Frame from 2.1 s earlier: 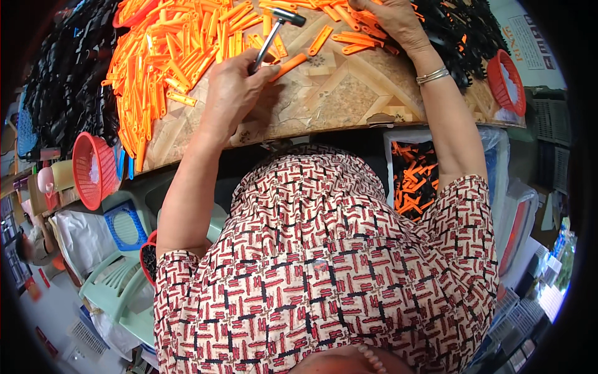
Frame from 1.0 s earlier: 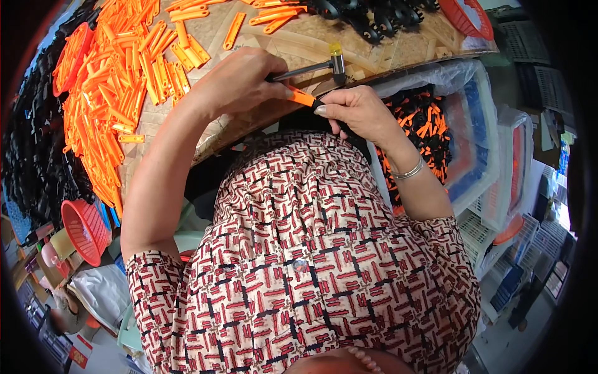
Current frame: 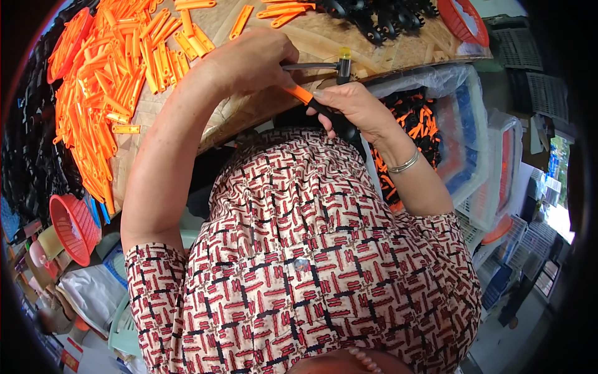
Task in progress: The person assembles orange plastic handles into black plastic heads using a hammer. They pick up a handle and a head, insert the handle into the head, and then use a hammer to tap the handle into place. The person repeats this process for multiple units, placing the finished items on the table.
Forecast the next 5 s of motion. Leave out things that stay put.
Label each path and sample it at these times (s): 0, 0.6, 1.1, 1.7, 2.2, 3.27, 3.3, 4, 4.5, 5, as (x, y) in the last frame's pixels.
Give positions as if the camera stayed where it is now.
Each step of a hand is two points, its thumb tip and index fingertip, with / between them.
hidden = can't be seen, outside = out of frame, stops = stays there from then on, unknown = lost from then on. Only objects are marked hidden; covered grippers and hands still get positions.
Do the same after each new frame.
small hammer with black and yellow head: (306, 65) (311, 67) (268, 58) (267, 86) (157, 50) (230, 4) (232, 6) (230, 34) (275, 55) (288, 60)
black pasta server with orange handle: hidden hidden hidden hidden hidden outside outside (298, 76) (309, 102) (311, 104)
orange plastic handle cover: (241, 22) (241, 22) (241, 22) (241, 22) (241, 22) (238, 23) (239, 21) (245, 45) (282, 85) (283, 86)
left hand: (289, 83)/(286, 66) (295, 80)/(290, 66) (257, 97)/(260, 58) (230, 113)/(258, 83) (177, 72)/(173, 61) (242, 20)/(225, 21) (242, 23)/(224, 24) (237, 53)/(234, 58) (276, 76)/(271, 77) (277, 80)/(273, 74)
right hand: (313, 93)/(312, 114) (312, 95)/(315, 117) (310, 103)/(306, 116) (308, 103)/(303, 113) (383, 45)/(380, 41) outside outside (310, 74)/(298, 75) (313, 99)/(305, 104) (312, 98)/(307, 111)

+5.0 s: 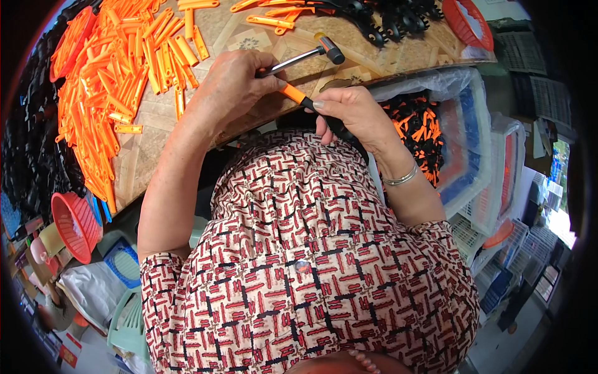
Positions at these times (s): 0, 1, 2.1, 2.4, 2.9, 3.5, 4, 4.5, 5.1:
small hammer with black and yellow head: (292, 62) (267, 83) (183, 57) (160, 72) (195, 22) (255, 29) (249, 30) (278, 39) (258, 38)
black pasta server with orange handle: hidden hidden hidden outside outside (324, 81) (317, 100) (315, 108) (317, 107)
orange plastic handle cover: (200, 42) (200, 42) (200, 42) (200, 42) (202, 44) (252, 67) (260, 71) (298, 81) (295, 82)
left hand: (280, 82)/(276, 76) (241, 121)/(251, 86) (201, 81)/(200, 67) (177, 91)/(177, 82) (201, 41)/(186, 48) (252, 58)/(241, 49) (266, 52)/(261, 50) (294, 64)/(287, 67) (268, 62)/(264, 50)
right hand: (315, 101)/(310, 113) (311, 104)/(311, 120) (366, 26)/(369, 17) (320, 6)/outside outside (331, 92)/(329, 73) (314, 114)/(326, 109) (305, 116)/(310, 122) (309, 100)/(312, 121)

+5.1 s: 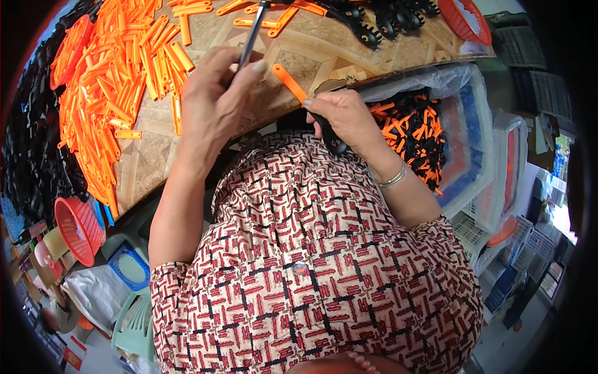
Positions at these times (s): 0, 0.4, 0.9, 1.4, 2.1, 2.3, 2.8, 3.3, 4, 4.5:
small hammer with black and yellow head: (250, 42) (262, 102) (245, 81) (174, 65) (165, 48) (179, 16) (200, 29) (266, 51) (255, 55) (209, 85)
black pasta server with orange handle: hidden hidden hidden hidden (330, 4) (322, 23) (311, 105) (304, 108) (306, 106) (310, 107)
orange plastic handle cover: (183, 57) (183, 57) (183, 57) (183, 57) (183, 57) (188, 55) (221, 43) (284, 79) (278, 86) (283, 85)
left hand: (260, 66)/(257, 53) (244, 130)/(248, 104) (227, 119)/(232, 90) (181, 93)/(176, 73) (175, 68)/(166, 64) (189, 28)/(176, 24) (226, 37)/(223, 43) (289, 79)/(277, 75) (266, 78)/(257, 56) (211, 132)/(206, 88)
right hand: (305, 102)/(309, 122) (305, 103)/(306, 119) (306, 103)/(307, 119) (420, 66)/(427, 66) outside/(330, 10) (328, 24)/(331, 33) (310, 122)/(322, 122) (302, 116)/(306, 126) (298, 99)/(309, 121) (300, 103)/(306, 120)

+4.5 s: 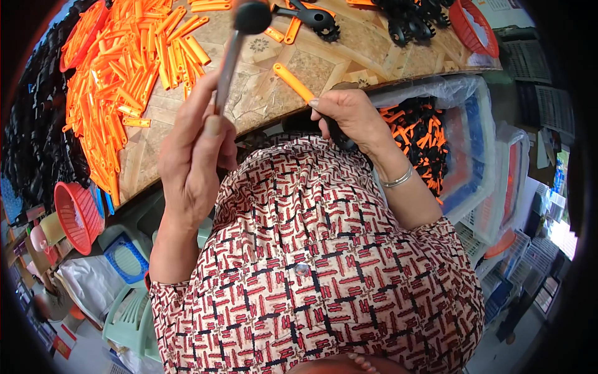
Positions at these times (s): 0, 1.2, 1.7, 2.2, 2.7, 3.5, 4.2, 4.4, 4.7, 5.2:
small hammer with black and yellow head: (227, 75) (289, 94) (273, 80) (197, 63) (212, 29) (306, 63) (316, 71) (316, 72) (315, 70) (277, 101)
black pasta server with orange handle: (319, 107) (335, 105) (350, 110) hidden hidden hidden hidden hidden hidden hidden
orange plastic handle cover: (294, 83) (314, 82) (326, 88) hidden hidden hidden hidden hidden hidden hidden
black pasta server with orange handle: (280, 10) (280, 10) (280, 10) (276, 11) outside (331, 99) (329, 104) (329, 106) (328, 110) (320, 109)
orange plastic handle cover: hidden hidden hidden hidden hidden (305, 79) (306, 90) (305, 92) (309, 91) (299, 84)
left hand: (224, 121)/(223, 78) (252, 125)/(276, 100) (245, 118)/(254, 85) (190, 95)/(178, 69) (213, 51)/(213, 41) (295, 83)/(297, 72) (295, 83)/(302, 72) (298, 86)/(303, 77) (298, 82)/(304, 69) (249, 123)/(263, 92)
right hand: (310, 102)/(315, 119) (331, 104)/(330, 118) (346, 108)/(347, 119) (309, 23)/(313, 13) (344, 5)/(344, 3) (335, 102)/(332, 114) (333, 106)/(330, 117) (328, 109)/(327, 124) (321, 104)/(325, 126) (317, 107)/(311, 119)

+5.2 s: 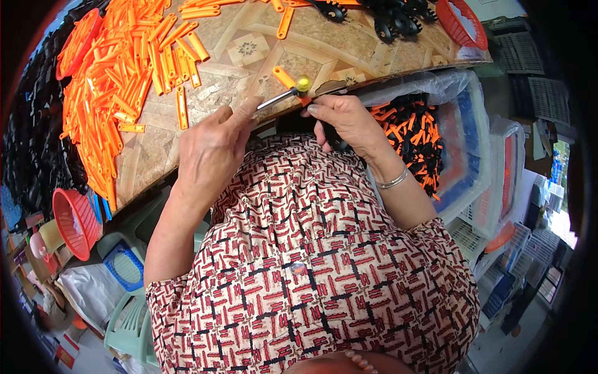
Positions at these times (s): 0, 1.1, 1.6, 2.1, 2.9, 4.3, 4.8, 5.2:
small hammer with black and yellow head: (269, 102) (152, 69) (193, 38) outside (228, 87) (298, 74) (305, 74) (302, 70)
black pasta server with orange handle: hidden outside (324, 23) (323, 45) (345, 54) (317, 108) (322, 110) (317, 110)
bunch of orange plastic handle covers: hidden hidden hidden (184, 28) (204, 40) stops
left hand: (243, 124)/(256, 94) (167, 89)/(151, 73) (195, 52)/(185, 44) outside (229, 105)/(232, 90) (288, 91)/(294, 79) (289, 87)/(294, 78) (282, 81)/(284, 69)
right hand: (309, 106)/(303, 119) (316, 2)/outside (336, 36)/(340, 29) (333, 59)/(338, 51) (344, 66)/(343, 64) (321, 109)/(315, 118) (323, 109)/(316, 118) (309, 104)/(316, 128)

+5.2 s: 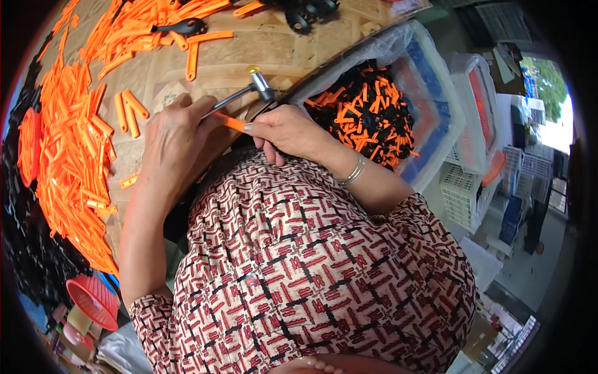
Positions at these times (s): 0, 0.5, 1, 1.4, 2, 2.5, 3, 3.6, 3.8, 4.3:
small hammer with black and yellow head: (227, 100) (204, 150) (197, 135) (126, 143) (161, 120) (107, 131) (123, 152) (118, 75) (147, 72) (140, 79)
black pasta server with orange handle: (256, 131) (257, 132) (257, 131) (337, 117) hidden hidden hidden hidden hidden hidden
orange plastic handle cover: (230, 122) (230, 115) (229, 116) (303, 118) hidden hidden hidden hidden hidden hidden
black pasta server with orange handle: (159, 29) (159, 29) (159, 29) (159, 29) (159, 29) (159, 29) (136, 96) (251, 102) (248, 124) (249, 123)
pile of black and orange pasta servers: (304, 9) (304, 9) (304, 9) (304, 9) outside outside outside stops
left hand: (212, 119)/(210, 105) (184, 181)/(188, 152) (184, 174)/(181, 145) (139, 175)/(123, 155) (160, 148)/(149, 134) (115, 147)/(106, 140) (132, 176)/(114, 159) (132, 95)/(126, 90) (146, 93)/(136, 78) (144, 99)/(128, 108)
right hand: (246, 128)/(261, 147) (251, 128)/(261, 149) (249, 127)/(260, 146) (328, 115)/(335, 124) outside (188, 39)/(161, 11) (145, 91)/(146, 82) (262, 104)/(257, 115) (259, 129)/(255, 136) (257, 129)/(255, 135)

